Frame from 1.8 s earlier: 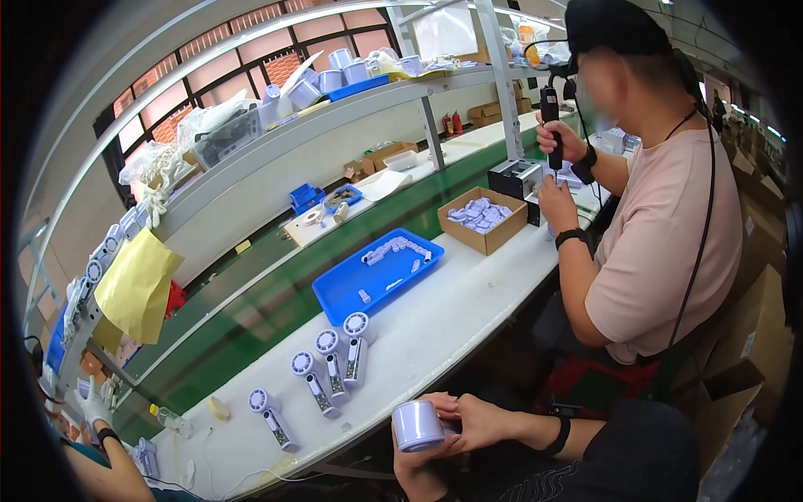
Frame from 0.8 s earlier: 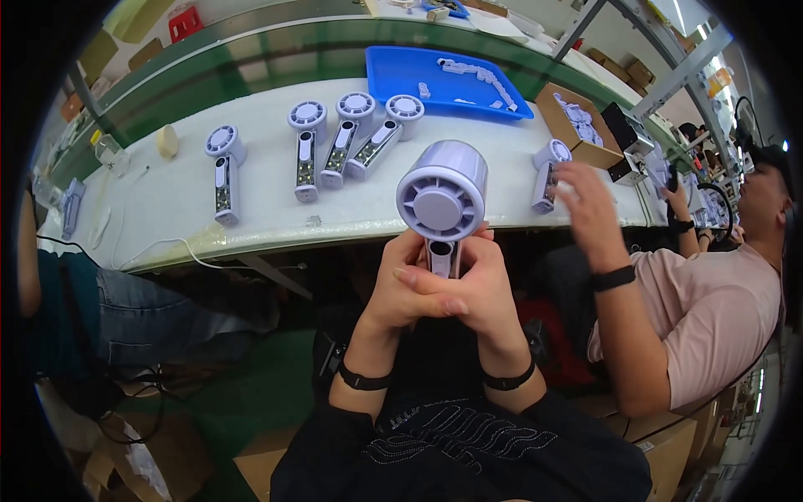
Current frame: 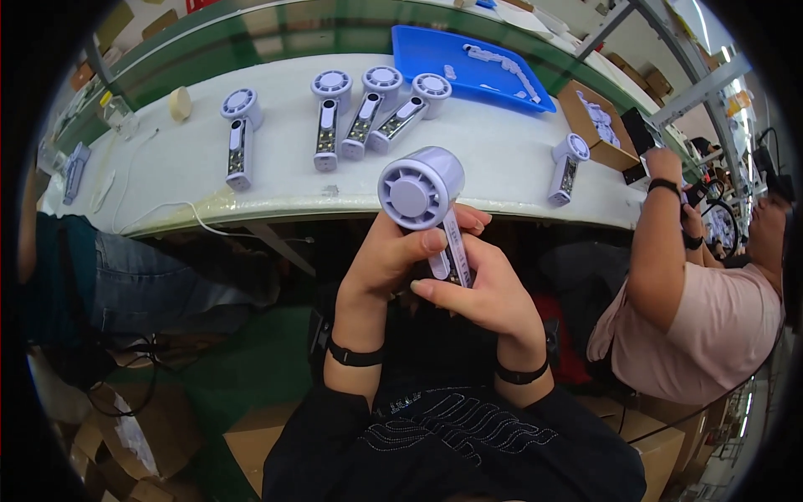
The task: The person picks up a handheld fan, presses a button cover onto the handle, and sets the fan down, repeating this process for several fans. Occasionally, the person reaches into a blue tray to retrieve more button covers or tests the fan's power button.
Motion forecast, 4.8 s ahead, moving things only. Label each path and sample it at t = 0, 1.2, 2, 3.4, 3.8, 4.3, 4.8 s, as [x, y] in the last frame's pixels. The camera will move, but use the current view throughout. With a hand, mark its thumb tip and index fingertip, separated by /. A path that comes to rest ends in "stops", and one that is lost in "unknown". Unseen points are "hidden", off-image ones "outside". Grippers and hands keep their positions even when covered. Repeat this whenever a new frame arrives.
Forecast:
lavender handheld fan: [432, 213] [357, 162] [407, 244] [439, 258] [455, 261] stops
left hand: [445, 249]/[468, 210] [394, 273]/[370, 216] [429, 282]/[457, 254] [466, 290]/[465, 262] [479, 300]/[484, 265] [483, 309]/[487, 273] [479, 301]/[480, 273]
right hand: [419, 285]/[430, 261] [397, 234]/[390, 209] [405, 309]/[411, 282] [409, 330]/[405, 283] [415, 328]/[407, 290] [423, 334]/[413, 281] [419, 327]/[416, 287]

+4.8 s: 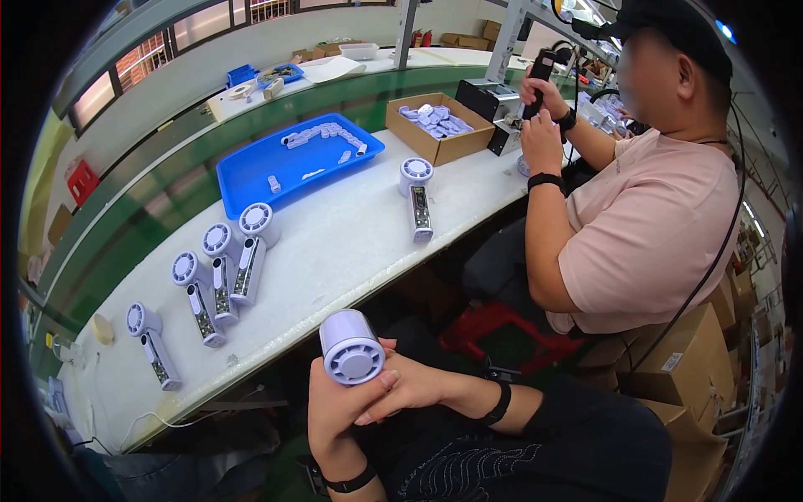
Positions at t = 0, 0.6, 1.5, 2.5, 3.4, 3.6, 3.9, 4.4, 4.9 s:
lavender handheld fan: [356, 356] [344, 347] [347, 350] [324, 320] [382, 307] [379, 310] [373, 316] stops
left hand: [393, 375]/[384, 349] [377, 356]/[370, 336] [378, 369]/[368, 332] [312, 386]/[334, 310] [328, 360]/[347, 341] stops
right hand: [361, 422]/[343, 388] [358, 402]/[340, 374] [359, 399]/[358, 377] [338, 392]/[333, 324] [399, 361]/[363, 336] [393, 365]/[363, 342] [386, 373]/[357, 341] unknown

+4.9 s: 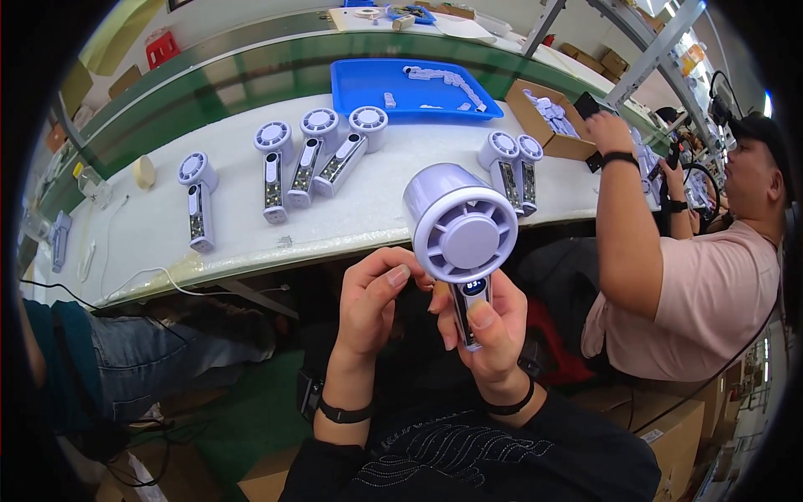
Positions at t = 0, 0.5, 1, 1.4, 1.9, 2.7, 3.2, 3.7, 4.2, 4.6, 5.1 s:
lavender handheld fan: [464, 254] [457, 256] [421, 245] [127, 225] [152, 225] stops
lavender handheld fan: [504, 171] [504, 171] [504, 171] [504, 171] [504, 171] [433, 188] [429, 190] [425, 186] [427, 189] stops
lavender button cover with black circle: hidden hidden hidden hidden hidden [452, 193] [427, 198] [427, 202] [424, 205] [423, 206] [430, 206]
left hand: [396, 272]/[421, 265] [395, 272]/[420, 267] [424, 285]/[425, 248] [146, 211]/[144, 218] [228, 160]/[200, 136] [405, 212]/[396, 166] [410, 203]/[418, 189] [409, 208]/[418, 190] [406, 213]/[417, 193] [404, 216]/[417, 195] [411, 222]/[426, 197]
right hand: [465, 305]/[443, 265] [462, 304]/[440, 268] [417, 304]/[419, 255] [402, 130]/[409, 107] [408, 74]/[418, 62] [462, 205]/[468, 190] [437, 212]/[435, 197] [440, 213]/[435, 200] [438, 217]/[436, 202] stops

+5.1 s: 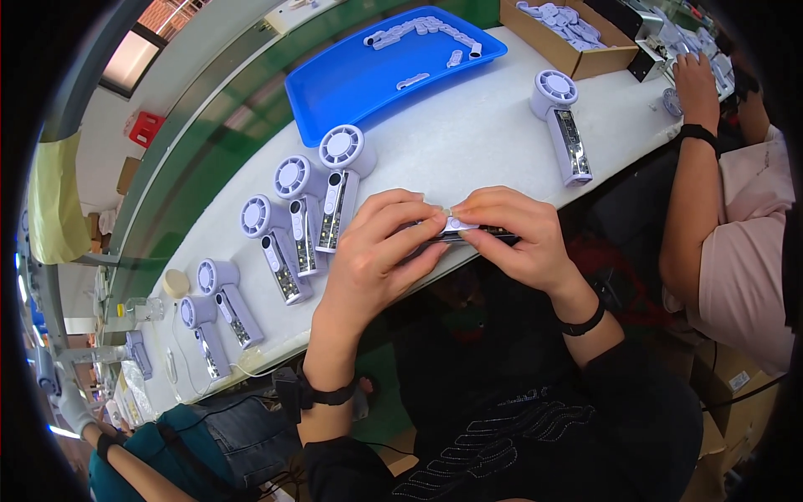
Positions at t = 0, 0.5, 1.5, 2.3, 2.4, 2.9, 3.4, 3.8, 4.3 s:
lavender handheld fan: [437, 231] [443, 229] [442, 313] [446, 316] [450, 315] [445, 298] [434, 310] [436, 320] [425, 304]
lavender button cover with black circle: [453, 223] [452, 212] hidden [473, 339] [474, 344] [469, 328] [465, 343] hidden hidden
left hand: [438, 248]/[443, 219] [439, 227]/[425, 199] [481, 347]/[477, 297] [470, 407]/[495, 288] [497, 411]/[493, 287] [446, 385]/[483, 279] [461, 344]/[477, 290] [455, 371]/[488, 300] [451, 333]/[449, 274]
right hand: [468, 235]/[462, 217] [477, 241]/[470, 206] [455, 369]/[449, 335] [451, 370]/[459, 330] [451, 369]/[457, 330] [455, 347]/[459, 321] [434, 381]/[449, 352] [440, 381]/[456, 360] [429, 357]/[435, 330]

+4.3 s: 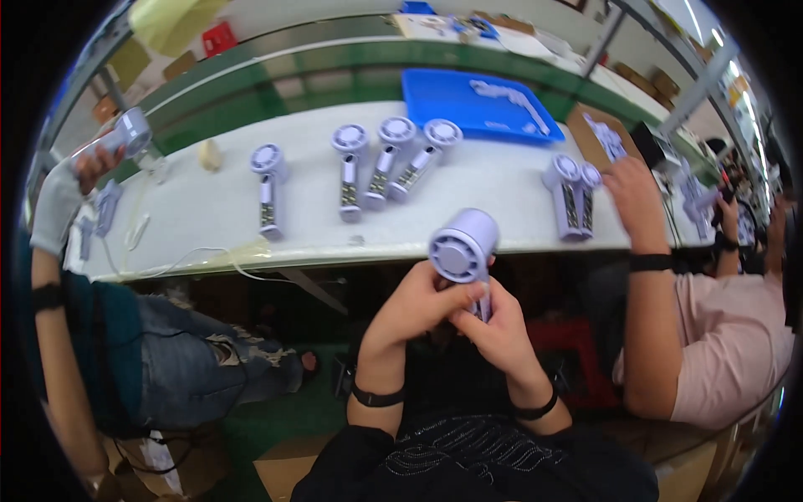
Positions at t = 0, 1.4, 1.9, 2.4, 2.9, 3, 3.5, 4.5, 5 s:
lavender handheld fan: [467, 261] [237, 197] stops
lavender handheld fan: [565, 196] [565, 196] [536, 197] [487, 212] [481, 217] stops
lavender button cover with black circle: hidden [598, 177] [586, 232] [491, 199] [493, 216] [497, 215] [489, 214] [498, 206] [492, 214]
left hand: [482, 286]/[485, 253] [522, 168]/[532, 147] [513, 202]/[523, 161] [476, 211]/[486, 181] [477, 220]/[488, 199] [476, 222]/[488, 199] [474, 221]/[483, 206] [471, 226]/[488, 192] [475, 220]/[487, 206]
right hand: [443, 312]/[450, 299] [613, 169]/[606, 156] [585, 237]/[588, 218] [509, 216]/[506, 194] [500, 225]/[498, 212] [499, 225]/[500, 210] [503, 226]/[502, 214] [511, 220]/[509, 204] [503, 226]/[501, 212]

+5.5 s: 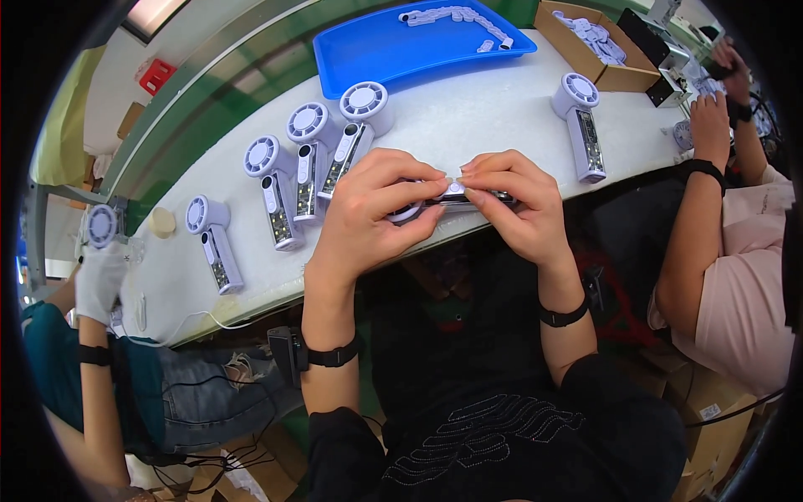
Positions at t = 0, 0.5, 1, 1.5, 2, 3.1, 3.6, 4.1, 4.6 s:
lavender handheld fan: [435, 201] [431, 196] [433, 196] [432, 187] [384, 277] [392, 276] [415, 281] [411, 287] [265, 294]
lavender button cover with black circle: [453, 190] [450, 186] [449, 186] [451, 165] [449, 286] [445, 282] [455, 291] [444, 290] [333, 271]
left hand: [434, 209]/[442, 186] [432, 208]/[435, 179] [434, 208]/[437, 179] [436, 197]/[436, 162] [389, 308]/[417, 214] [418, 303]/[419, 251] [444, 291]/[444, 262] [429, 297]/[444, 265] [308, 290]/[296, 270]
right hand: [473, 195]/[464, 180] [467, 201]/[457, 177] [464, 211]/[461, 176] [470, 205]/[460, 159] [447, 289]/[448, 291] [410, 332]/[416, 302] [405, 348]/[420, 318] [407, 340]/[425, 320] [399, 239]/[401, 211]

